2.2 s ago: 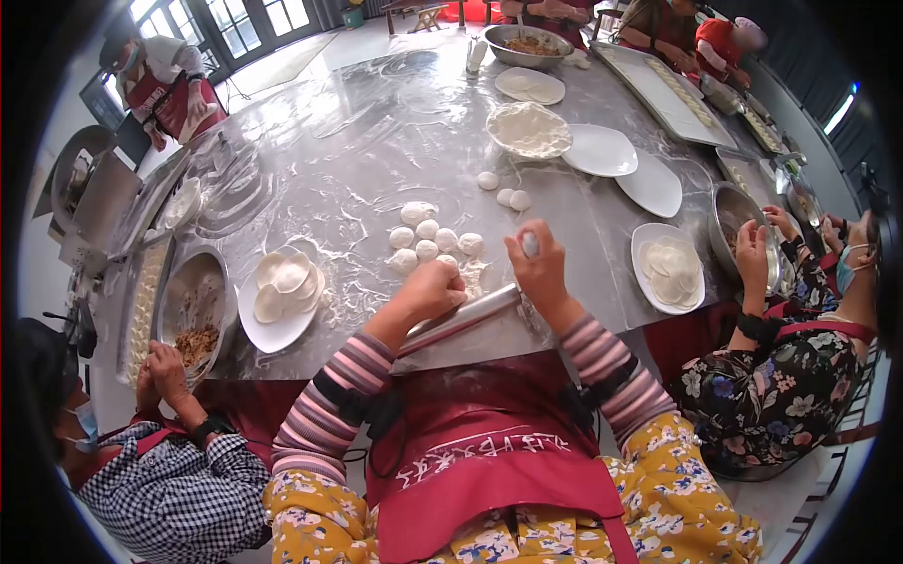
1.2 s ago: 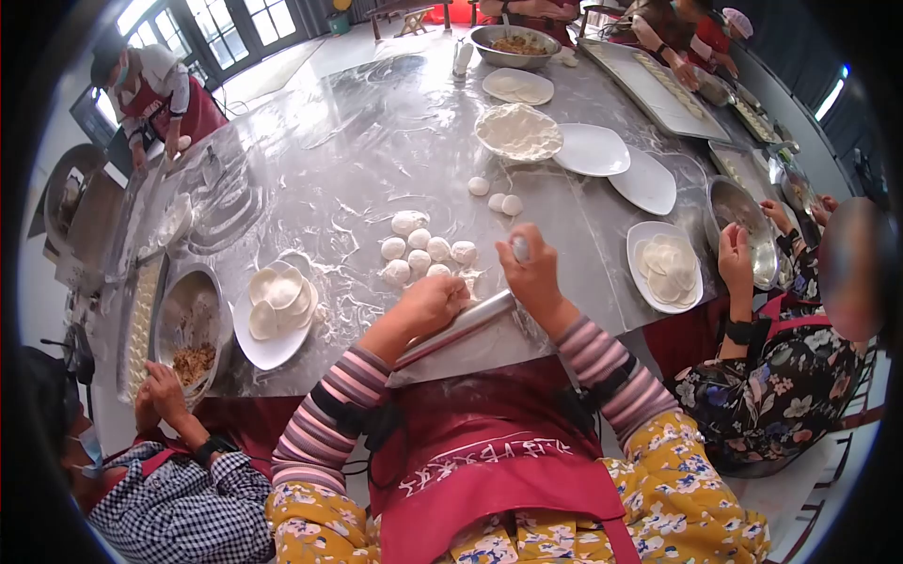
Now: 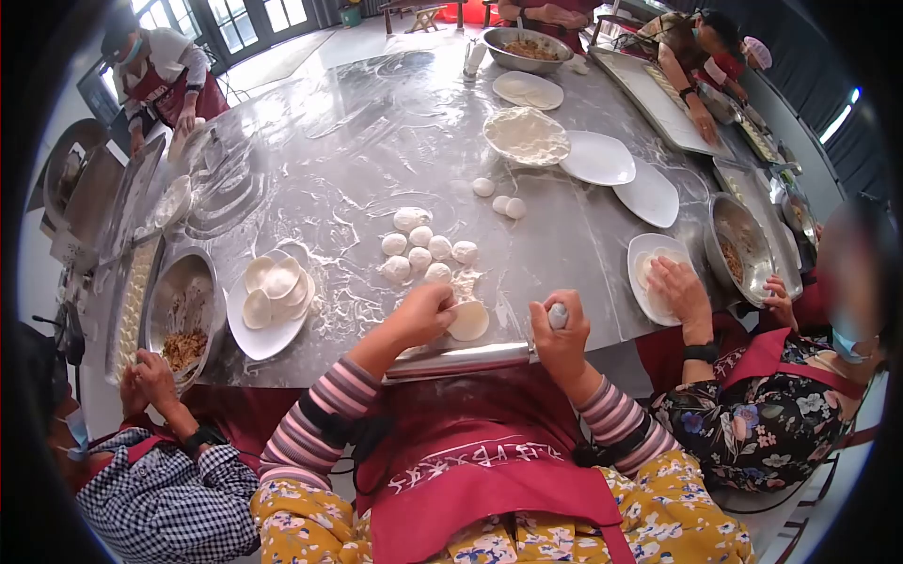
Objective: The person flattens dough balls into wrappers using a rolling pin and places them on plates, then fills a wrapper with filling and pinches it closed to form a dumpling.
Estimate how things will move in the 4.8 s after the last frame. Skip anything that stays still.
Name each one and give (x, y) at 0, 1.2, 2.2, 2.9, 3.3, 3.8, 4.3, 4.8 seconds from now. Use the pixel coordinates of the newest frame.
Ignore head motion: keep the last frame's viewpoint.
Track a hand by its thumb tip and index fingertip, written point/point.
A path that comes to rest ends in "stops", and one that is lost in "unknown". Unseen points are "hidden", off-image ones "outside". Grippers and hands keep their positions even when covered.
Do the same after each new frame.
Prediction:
metal rolling pin with handle: (466, 360) (464, 358) (472, 360) (456, 362) (469, 357) (469, 345) stops
piece of white dough: (468, 320) (473, 322) (471, 320) (284, 291) stops
piece of white dough: (439, 275) (439, 275) (439, 275) (439, 275) (442, 275) (460, 296) (468, 309) (466, 310)
left hand: (454, 314)/(450, 314) (462, 314)/(457, 311) (463, 301)/(456, 295) (388, 282)/(382, 274) (439, 264)/(440, 258) (457, 306)/(461, 304) (467, 319)/(464, 319) (463, 315)/(462, 316)
right hand: (534, 305)/(549, 302) (534, 299)/(550, 300) (534, 311)/(548, 312) (533, 307)/(546, 308) (539, 301)/(549, 304) (525, 279)/(535, 280) (531, 275)/(541, 276) (528, 272)/(537, 275)

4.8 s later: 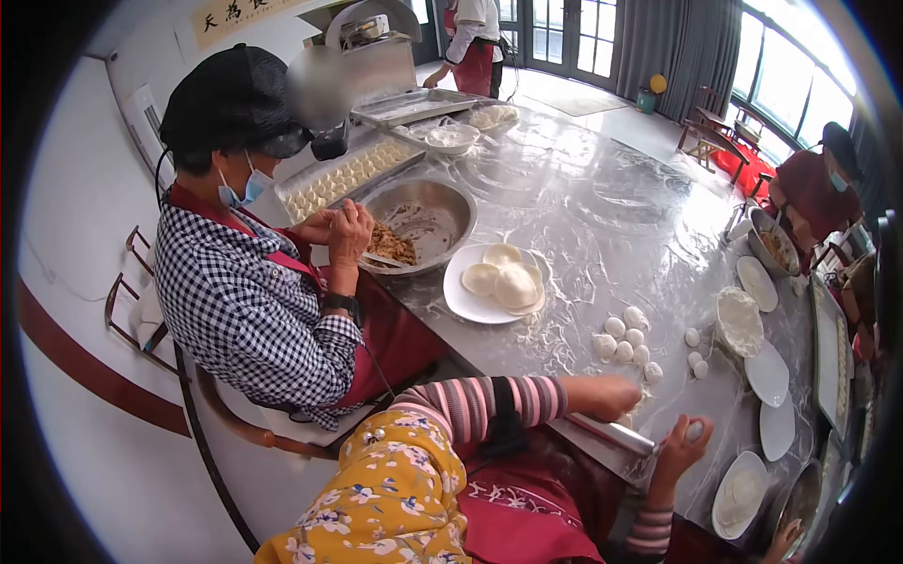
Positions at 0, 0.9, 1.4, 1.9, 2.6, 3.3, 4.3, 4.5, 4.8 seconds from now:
piece of white dough: (628, 410) (624, 414) (622, 414) (621, 413) (632, 409) (631, 405) (604, 395) (546, 308) (524, 285)
left hand: (621, 412)/(618, 412) (618, 411)/(619, 407) (619, 409)/(621, 407) (617, 407)/(617, 405) (627, 410)/(628, 408) (630, 408)/(622, 406) (603, 399)/(612, 382) (548, 308)/(551, 289) (576, 319)/(574, 312)
right hand: (686, 416)/(689, 423) (681, 432)/(686, 439) (682, 432)/(686, 440) (680, 430)/(683, 440) (688, 398)/(692, 405) (687, 397)/(693, 401) (679, 429)/(684, 438) stops

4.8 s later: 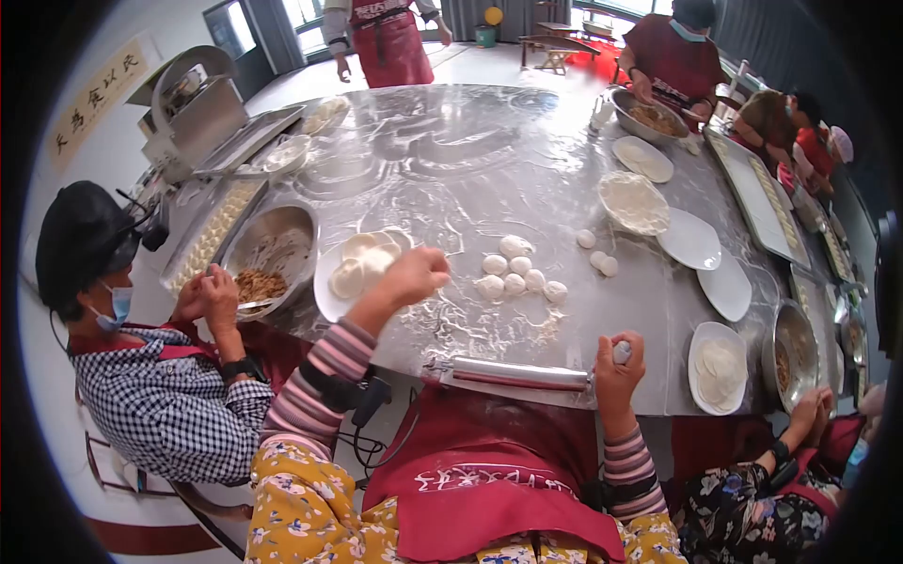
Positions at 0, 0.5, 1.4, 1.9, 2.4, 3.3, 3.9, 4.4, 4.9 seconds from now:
metal rolling pin with handle: (519, 376) (521, 377) (523, 373) (521, 382) (520, 381) (529, 355) (527, 369) (529, 363) (531, 360)
piece of white dough: (490, 288) (503, 280) (532, 353) (533, 355) (534, 353) (541, 337) (536, 347) (538, 342) (541, 342)
left hand: (444, 278)/(441, 272) (518, 282)/(521, 267) (528, 349)/(520, 345) (527, 351)/(522, 347) (528, 348)/(525, 344) (543, 342)/(537, 338) stops
right hand: (603, 341)/(614, 345) (599, 344)/(614, 345) (594, 338)/(612, 337) (600, 344)/(617, 343) (598, 347)/(616, 347) (595, 305)/(611, 304) (599, 330)/(616, 329) (599, 315)/(615, 315) (594, 307)/(610, 305)

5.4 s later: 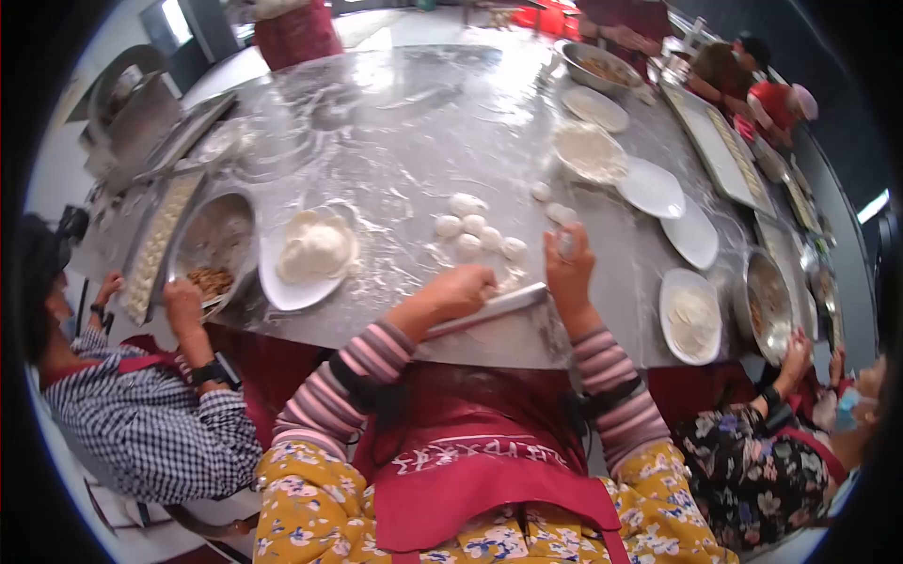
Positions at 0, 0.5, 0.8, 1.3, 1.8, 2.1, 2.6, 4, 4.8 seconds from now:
metal rolling pin with handle: (487, 310) (490, 340) (487, 343) (482, 327) stops
piece of white dough: (490, 292) (422, 285) (326, 248) stops
left hand: (493, 290)/(488, 289) (413, 273)/(415, 262) (326, 197)/(324, 187) (521, 310)/(515, 305) (520, 302)/(511, 301) stops
right hand: (550, 240)/(564, 238) (574, 295)/(584, 301) (571, 298)/(583, 304) (707, 305)/(651, 334) (793, 379)/(743, 442) (789, 408)/(734, 466) (782, 399)/(729, 459) (761, 389)/(716, 441) (771, 412)/(719, 459)

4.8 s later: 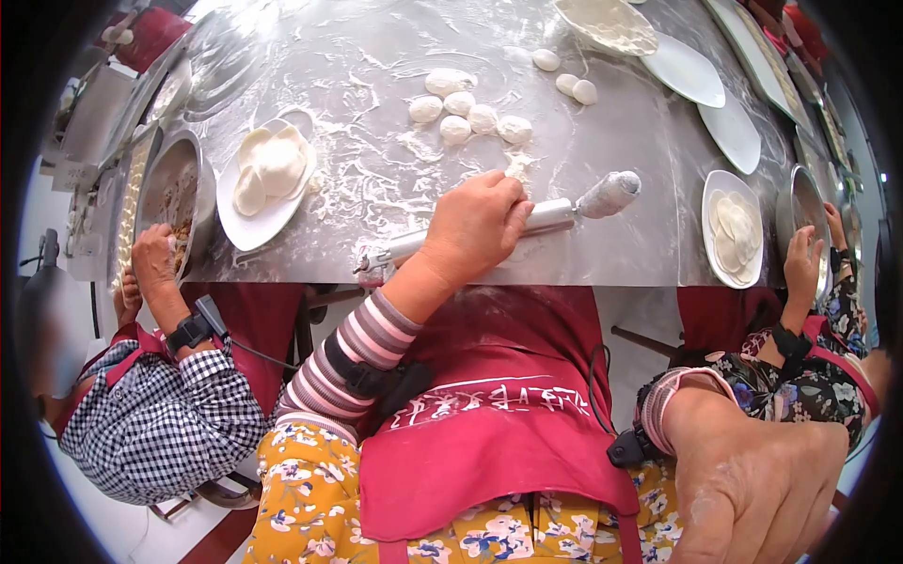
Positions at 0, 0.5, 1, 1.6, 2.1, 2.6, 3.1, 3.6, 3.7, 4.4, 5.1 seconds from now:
metal rolling pin with handle: (483, 230) (483, 230) (488, 250) (480, 246) (491, 251) (496, 248) (500, 247) (492, 253) (490, 265) (491, 228) (494, 234)
piece of white dough: (567, 83) (567, 83) (568, 84) (529, 148) (493, 210) (496, 214) (508, 215) (498, 214) (501, 207) (510, 201) (516, 204)
piece of white dough: (584, 92) (584, 92) (586, 91) (526, 147) (476, 153) stops
left hand: (525, 205)/(516, 203) (524, 206)/(514, 202) (572, 89)/(564, 61) (521, 154)/(531, 141) (493, 195)/(488, 190) (492, 200)/(485, 196) (508, 198)/(498, 192) (495, 196)/(490, 189) (491, 197)/(486, 192) (498, 195)/(494, 190) (505, 194)/(497, 190)

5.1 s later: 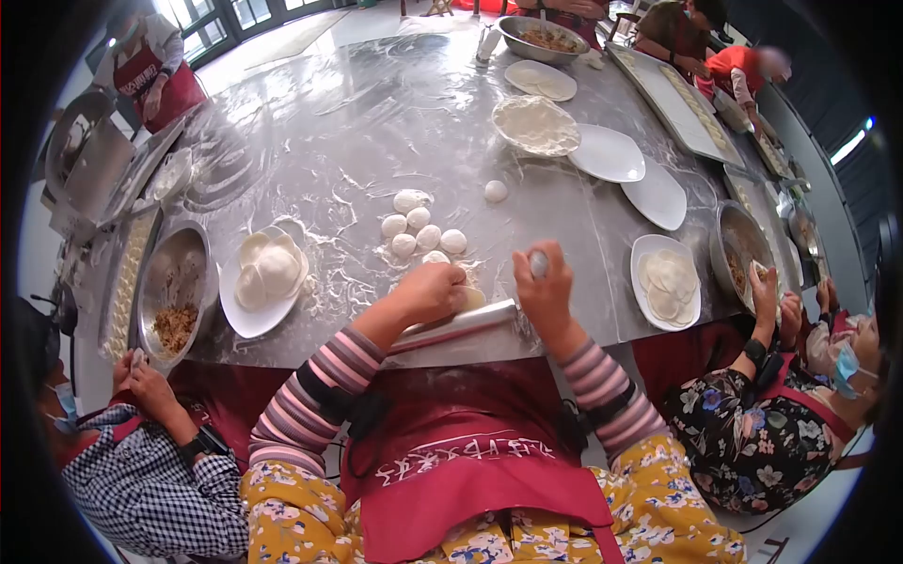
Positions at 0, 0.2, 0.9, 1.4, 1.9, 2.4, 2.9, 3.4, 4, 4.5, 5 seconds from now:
metal rolling pin with handle: (456, 326) (454, 343) (457, 308) (451, 316) (445, 342) (445, 341) (452, 348) (450, 327) (455, 336) stops
piece of white dough: (471, 299) (466, 309) (462, 288) (460, 293) (421, 286) (277, 271) stops
piece of white dough: (435, 261) (435, 261) (435, 261) (435, 261) (435, 261) (435, 261) (444, 275) (455, 295) (459, 309) stops
left hand: (460, 292)/(454, 290) (456, 300)/(451, 297) (459, 289)/(461, 284) (453, 289)/(449, 289) (399, 290)/(395, 275) (315, 226)/(311, 219) (447, 278)/(437, 264) (444, 293)/(441, 288) (446, 300)/(446, 299) stops
right hand: (518, 259)/(532, 259) (526, 277)/(541, 276) (506, 233)/(520, 231) (514, 242)/(527, 240) (530, 280)/(540, 286) (529, 281)/(541, 283) (530, 293)/(546, 293) (518, 254)/(535, 250) (522, 266)/(537, 265) (525, 268)/(540, 268) (533, 273)/(546, 274)

